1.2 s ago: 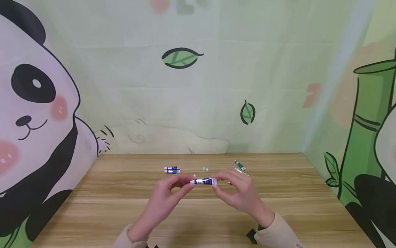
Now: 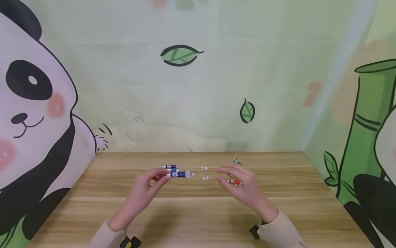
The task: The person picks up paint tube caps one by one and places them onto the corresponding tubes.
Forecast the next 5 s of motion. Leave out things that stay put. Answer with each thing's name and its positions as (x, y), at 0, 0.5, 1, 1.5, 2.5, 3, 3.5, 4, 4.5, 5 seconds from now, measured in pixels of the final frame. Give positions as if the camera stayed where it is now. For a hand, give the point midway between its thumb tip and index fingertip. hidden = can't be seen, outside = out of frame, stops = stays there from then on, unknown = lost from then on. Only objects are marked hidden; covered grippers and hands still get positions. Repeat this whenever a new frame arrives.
dark blue paint tube: (179, 174) (173, 169) (173, 168) (171, 172) stops
left hand: (171, 172) (166, 167) (167, 165) (165, 168) (165, 170) (165, 170) (164, 171) (159, 174) stops
right hand: (213, 171) (216, 169) (222, 167) (224, 168) (226, 171) (227, 170) (230, 169) (233, 169) (237, 163) (235, 158)

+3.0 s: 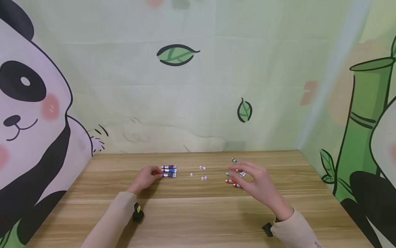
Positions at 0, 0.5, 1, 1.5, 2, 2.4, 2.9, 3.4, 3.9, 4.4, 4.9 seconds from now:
left hand: (163, 171) (162, 171) (157, 174) (156, 176) stops
right hand: (225, 170) (228, 169) (231, 169) (235, 163) (233, 157) (232, 156) (231, 157) (231, 162) stops

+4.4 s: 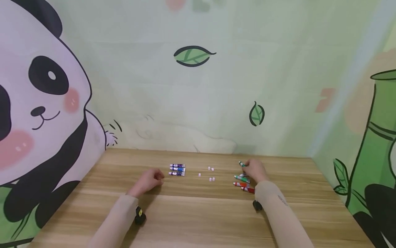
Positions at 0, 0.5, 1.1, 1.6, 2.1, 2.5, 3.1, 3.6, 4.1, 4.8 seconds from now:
dark green paint tube: (243, 165) (244, 165) (253, 158) (257, 154) (256, 155) (254, 158) (252, 162) (251, 163) (251, 162) (252, 159)
small white tube cap: (199, 174) (199, 174) (199, 174) (199, 174) (199, 174) (199, 174) (199, 174) (201, 174) (201, 161) (199, 133)
left hand: (164, 176) (164, 176) (167, 174) (175, 168) (190, 166) (196, 168) (200, 171) (200, 171) (200, 159) (199, 133)
right hand: (238, 165) (238, 166) (247, 159) (250, 154) (249, 155) (248, 158) (247, 162) (245, 163) (245, 162) (246, 159)

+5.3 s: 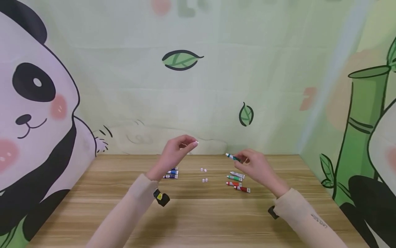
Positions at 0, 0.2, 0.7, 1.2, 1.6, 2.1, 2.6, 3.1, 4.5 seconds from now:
dark green paint tube: (233, 157) (231, 156) (222, 157) (220, 162) (219, 167) (218, 168) (215, 169) (214, 171) (210, 173)
small white tube cap: (197, 143) (199, 145) (207, 153) (209, 160) (208, 165) (207, 166) (204, 167) (204, 169) (202, 171)
left hand: (195, 141) (197, 144) (205, 151) (207, 158) (206, 162) (204, 163) (203, 162) (202, 168) (201, 171)
right hand: (229, 158) (227, 157) (220, 158) (217, 162) (216, 166) (214, 167) (212, 168) (211, 170) (210, 171)

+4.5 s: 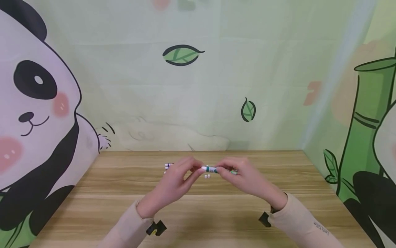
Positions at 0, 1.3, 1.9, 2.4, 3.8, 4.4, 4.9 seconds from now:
dark green paint tube: (212, 169) (207, 163) (208, 167) (208, 171) (209, 171) (208, 172) (204, 176)
small white tube cap: (204, 168) (193, 161) (195, 165) (195, 167) (196, 169) (196, 171) (191, 175)
left hand: (202, 167) (193, 160) (195, 163) (195, 164) (196, 168) (196, 169) (191, 172)
right hand: (212, 168) (207, 164) (209, 166) (207, 170) (209, 171) (209, 173) (205, 174)

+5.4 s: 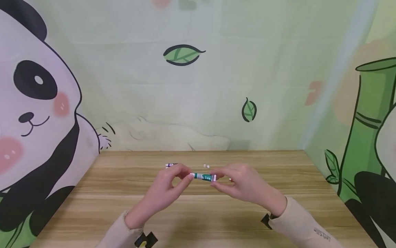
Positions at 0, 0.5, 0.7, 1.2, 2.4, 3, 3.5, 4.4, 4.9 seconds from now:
dark green paint tube: (205, 177) (204, 177) (204, 178) (205, 179) (192, 169) (185, 168) (180, 167) (178, 173) (178, 175)
small white tube cap: (192, 175) (191, 176) (191, 176) (192, 177) (180, 169) (173, 167) (169, 167) (169, 171) (169, 172)
left hand: (192, 172) (192, 173) (192, 173) (193, 174) (181, 166) (176, 164) (172, 164) (171, 168) (171, 170)
right hand: (207, 176) (208, 176) (209, 177) (210, 178) (214, 167) (217, 166) (219, 167) (220, 168) (222, 170)

